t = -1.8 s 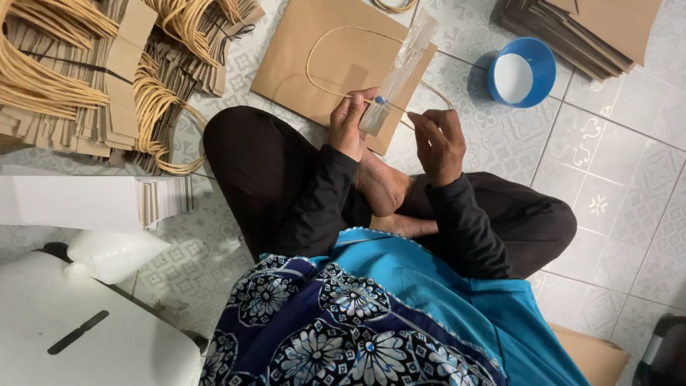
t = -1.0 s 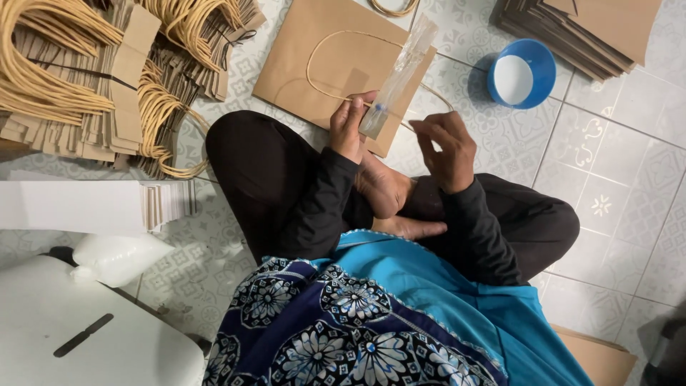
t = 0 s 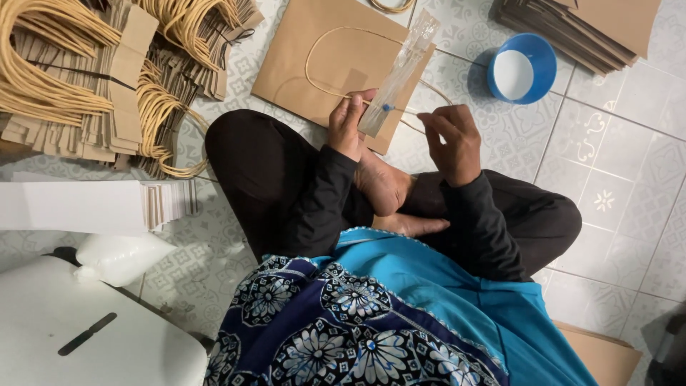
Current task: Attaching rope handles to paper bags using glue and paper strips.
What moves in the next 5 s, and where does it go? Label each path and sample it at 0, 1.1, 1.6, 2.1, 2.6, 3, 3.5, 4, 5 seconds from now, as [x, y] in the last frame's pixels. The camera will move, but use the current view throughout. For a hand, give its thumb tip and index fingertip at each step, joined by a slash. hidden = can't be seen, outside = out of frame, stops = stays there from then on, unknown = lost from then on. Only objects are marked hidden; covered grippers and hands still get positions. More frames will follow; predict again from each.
rope handle with paper strip: [381, 70] [379, 73] [407, 94] [449, 142] [510, 123] [533, 126] [545, 113] [454, 123] [383, 110]
thin glue brush: [403, 112] [517, 78] [505, 94] stops
brown paper bag with handle: [339, 64] [339, 64] [339, 64] [339, 64] [339, 64] [339, 64] [332, 59] [320, 47] [326, 49]
left hand: [354, 97]/[369, 93] [354, 97]/[371, 96] [376, 103]/[388, 105] [408, 137]/[425, 143] [405, 136]/[397, 166] [385, 128]/[395, 111] [378, 99]/[377, 102] [345, 89]/[348, 75] [351, 106]/[353, 82]
right hand: [425, 116]/[420, 116] [524, 92]/[526, 89] [496, 97]/[500, 86] [458, 107]/[457, 88] [504, 95]/[509, 98] [501, 102]/[498, 100] [503, 106]/[507, 95] [455, 122]/[454, 115] [406, 100]/[398, 91]

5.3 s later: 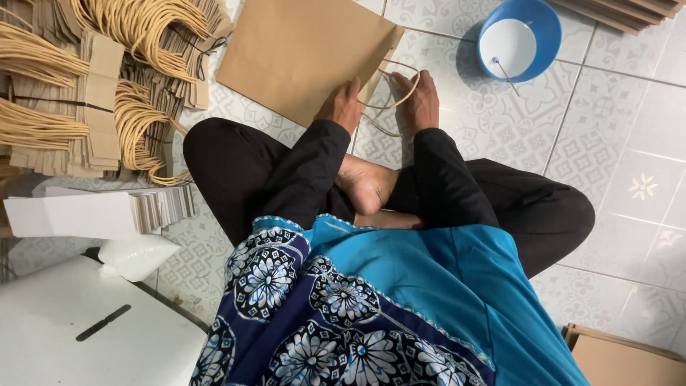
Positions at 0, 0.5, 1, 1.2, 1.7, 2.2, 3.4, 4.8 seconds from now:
right hand: [400, 89]/[391, 76] [395, 85]/[396, 79] [393, 94]/[393, 82] [395, 94]/[394, 81] [401, 90]/[399, 80] [403, 88]/[400, 77] [401, 88]/[400, 72] [373, 115]/[373, 113]

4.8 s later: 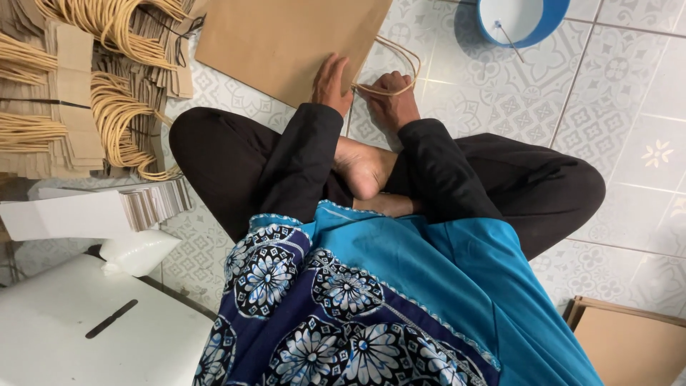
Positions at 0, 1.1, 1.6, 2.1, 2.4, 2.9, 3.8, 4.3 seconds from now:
rope handle with paper strip: [384, 68] [381, 76] [383, 77] [390, 83] [387, 84] [387, 85] [385, 81] [393, 70]
left hand: [347, 90]/[346, 59] [349, 84]/[348, 55] [354, 91]/[354, 58] [366, 64]/[368, 49] [365, 65]/[377, 34] stops
right hand: [366, 93]/[366, 91] [384, 56]/[379, 43] [387, 55]/[380, 44] [436, 76]/[427, 69] [417, 85]/[418, 79] [411, 85]/[411, 80] [386, 46]/[383, 40] [384, 83]/[376, 72]

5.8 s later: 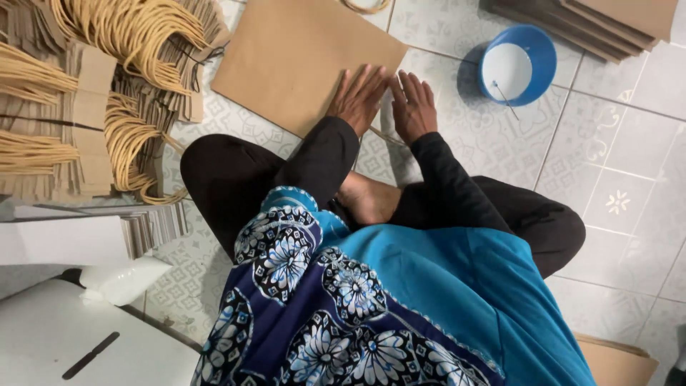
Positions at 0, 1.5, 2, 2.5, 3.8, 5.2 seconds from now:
left hand: [375, 105]/[387, 78] [396, 100]/[400, 68] [402, 74]/[404, 42] [405, 82]/[403, 46] [358, 112]/[363, 95] [353, 106]/[355, 86]
right hand: [396, 102]/[392, 77] [414, 105]/[413, 98] [419, 108]/[418, 97] [412, 106]/[415, 94] [415, 87]/[415, 76] [368, 104]/[365, 74]

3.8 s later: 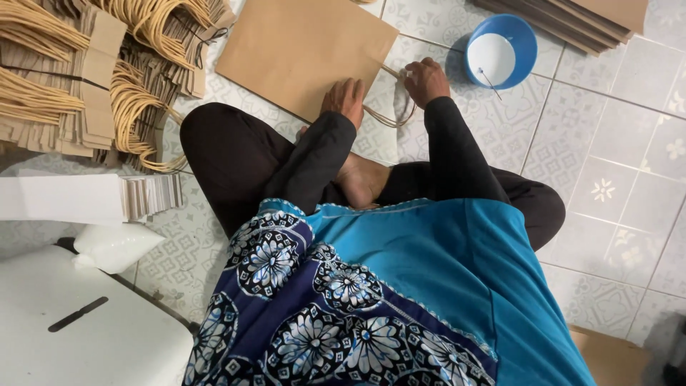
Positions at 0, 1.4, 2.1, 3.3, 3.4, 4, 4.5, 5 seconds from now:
rope handle with paper strip: [388, 96] [381, 98] [389, 105] [389, 105] [389, 105] [394, 14] outside outside
brown paper bag with handle: [307, 49] [311, 45] [311, 44] [305, 49] [305, 47] outside outside outside
left hand: [354, 99]/[359, 82] [349, 94]/[352, 74] [356, 103]/[359, 81] [376, 116]/[358, 87] [377, 115]/[360, 87] outside outside outside
right hand: [408, 78]/[408, 69] [363, 91]/[362, 60] [418, 95]/[414, 83] [384, 38]/[392, 28] [387, 36]/[380, 15] outside outside outside

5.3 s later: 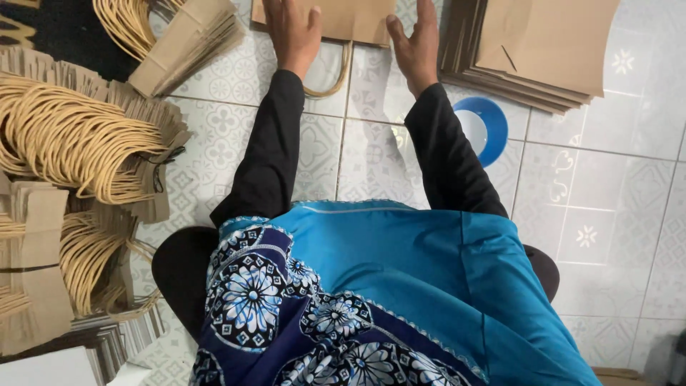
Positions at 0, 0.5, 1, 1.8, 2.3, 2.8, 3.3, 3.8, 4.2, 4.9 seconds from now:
brown paper bag without handles: [547, 38] [547, 38] [541, 68] [516, 62] [534, 78] [438, 88] [390, 101] [370, 117] [342, 126] [341, 131]
left hand: [316, 12]/outside [456, 62]/[457, 36] [470, 55]/[467, 47] [452, 43]/[451, 39] [406, 66]/[413, 67] [301, 111]/[320, 94] [275, 148]/[283, 131] [253, 188]/[259, 162] [234, 196]/[243, 189] [256, 168]/[249, 154]
right hand: [391, 21]/outside [563, 97]/[587, 86] [585, 98]/[598, 94] unknown

